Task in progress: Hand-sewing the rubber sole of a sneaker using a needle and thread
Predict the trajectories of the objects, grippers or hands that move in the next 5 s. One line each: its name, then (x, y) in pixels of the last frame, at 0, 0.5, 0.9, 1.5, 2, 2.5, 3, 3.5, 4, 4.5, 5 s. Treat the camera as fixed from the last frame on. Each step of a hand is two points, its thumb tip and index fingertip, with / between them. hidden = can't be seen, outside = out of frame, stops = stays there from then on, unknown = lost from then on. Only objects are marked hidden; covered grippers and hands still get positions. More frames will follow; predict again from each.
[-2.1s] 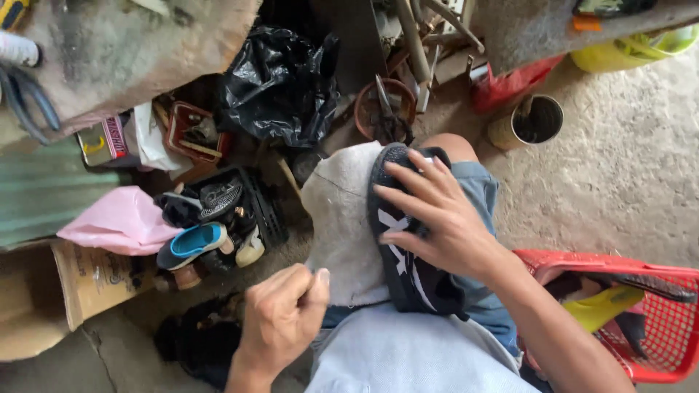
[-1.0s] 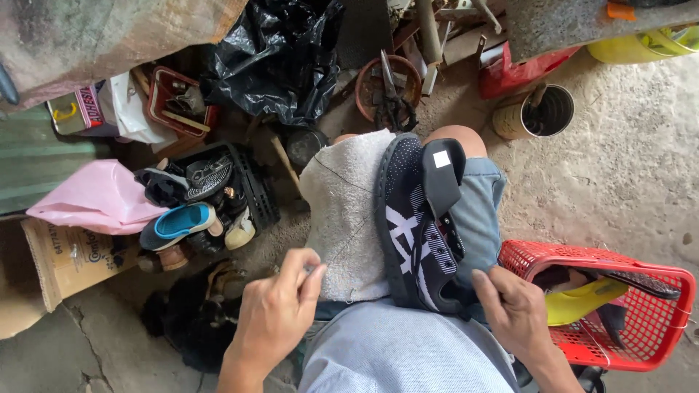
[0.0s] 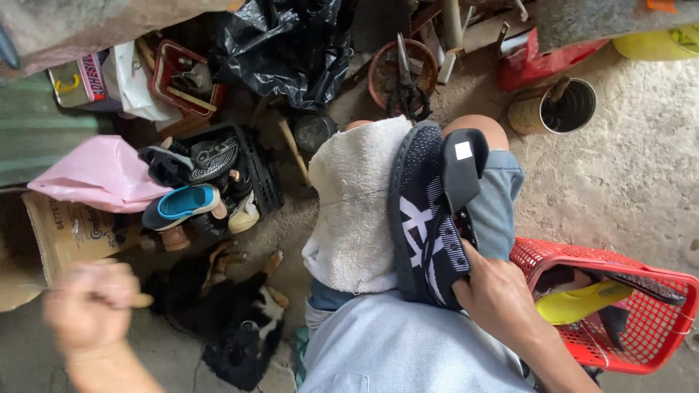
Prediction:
black sneaker with white stripes: (433, 216) (438, 221) (438, 214) (435, 215) (433, 211) (435, 208) (433, 208) (433, 201) (427, 219) stops
sewing awl needle: (140, 299) (264, 268) (382, 238) (396, 260) (347, 242) (380, 212) (382, 209) (378, 209) (368, 208) stops
black sewing thread: (355, 199) (357, 204) (360, 172) (360, 172) (360, 172) (360, 172) (360, 172) (360, 172) (356, 180) stops
left hand: (100, 284)/(105, 296) (175, 216)/(167, 206) (380, 215)/(382, 210) (394, 220)/(395, 204) (353, 247)/(354, 219) (350, 241)/(372, 218) (359, 245)/(379, 207) (376, 222)/(398, 198) (354, 224)/(358, 208) (350, 223)/(360, 206) (351, 221)/(363, 202)
right hand: (461, 279)/(457, 242) (557, 290)/(550, 307) (473, 245)/(458, 222) (458, 281)/(468, 293) (420, 230)/(436, 238) (434, 226)/(435, 221) (432, 231)/(426, 226) (428, 231)/(444, 246) (566, 267)/(554, 267) (502, 288)/(497, 282) (496, 305)/(489, 290)

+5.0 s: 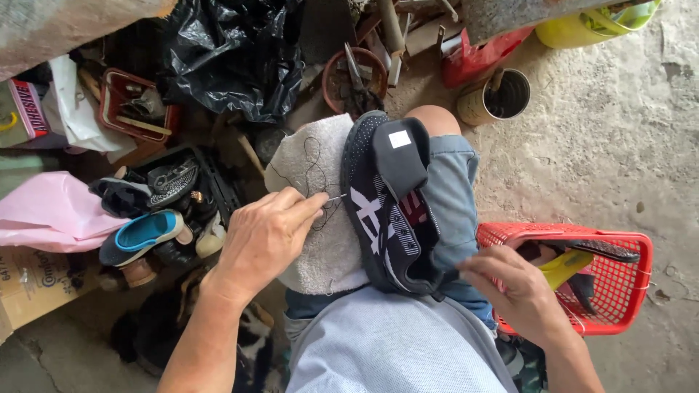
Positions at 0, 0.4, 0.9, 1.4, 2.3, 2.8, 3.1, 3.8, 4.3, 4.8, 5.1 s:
black sneaker with white stripes: (390, 204) (390, 204) (389, 205) (394, 206) (394, 205) (396, 206) (396, 206) (407, 209) (406, 211) (394, 208) (393, 202)
sewing awl needle: (332, 199) (330, 201) (335, 199) (340, 195) (294, 200) (243, 234) (229, 222) (220, 189) (355, 175) hidden hidden
black sewing thread: (313, 175) (313, 176) (314, 172) (316, 167) (320, 193) (309, 186) (313, 189) (329, 182) (321, 177) (310, 169) (311, 170)
left hand: (316, 216)/(324, 195) (316, 215)/(325, 195) (326, 214)/(332, 198) (326, 201)/(341, 197) (327, 212)/(278, 211) (279, 230)/(267, 232) (221, 222)/(212, 195) (212, 190)/(191, 159) (339, 161)/(350, 160) (331, 217)/(340, 232) (277, 177)/(284, 211)
right hand: (466, 277)/(457, 264) (465, 283)/(459, 276) (416, 241)/(402, 241) (386, 193)/(377, 195) (393, 210)/(385, 205) (458, 264)/(440, 253) (409, 294)/(415, 230) (415, 253)/(406, 256) (413, 254)/(403, 258) (391, 245)/(391, 239) (396, 223)/(404, 221)

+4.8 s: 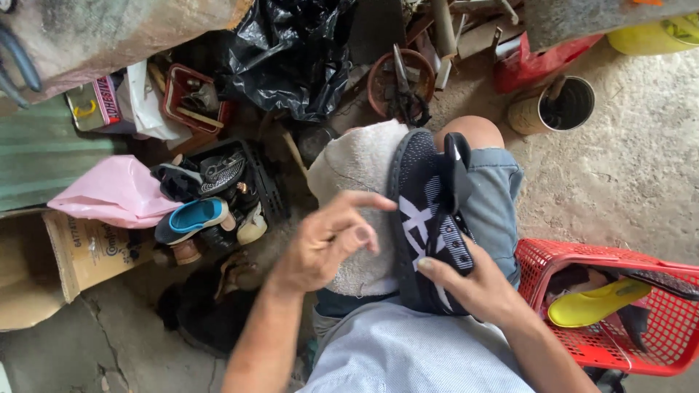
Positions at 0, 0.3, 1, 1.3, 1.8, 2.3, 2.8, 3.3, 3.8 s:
black sewing thread: (349, 180) (350, 177) (364, 187) (367, 191) (361, 189) (358, 201) (357, 208) (362, 218) (328, 214)
left hand: (366, 229)/(373, 243) (317, 184)/(321, 217) (378, 226)/(369, 243) (378, 227)/(372, 218) (392, 239)/(370, 267) (380, 213)/(388, 203) (201, 275)/(208, 278) (218, 257)/(206, 246) (386, 230)/(384, 215)
right hand: (423, 258)/(424, 251) (431, 236)/(439, 235) (540, 309)/(558, 317) (542, 265)/(545, 249) (440, 229)/(458, 201) (451, 234)/(434, 233) (480, 261)/(467, 251) (576, 304)/(562, 307) (470, 262)/(455, 247)

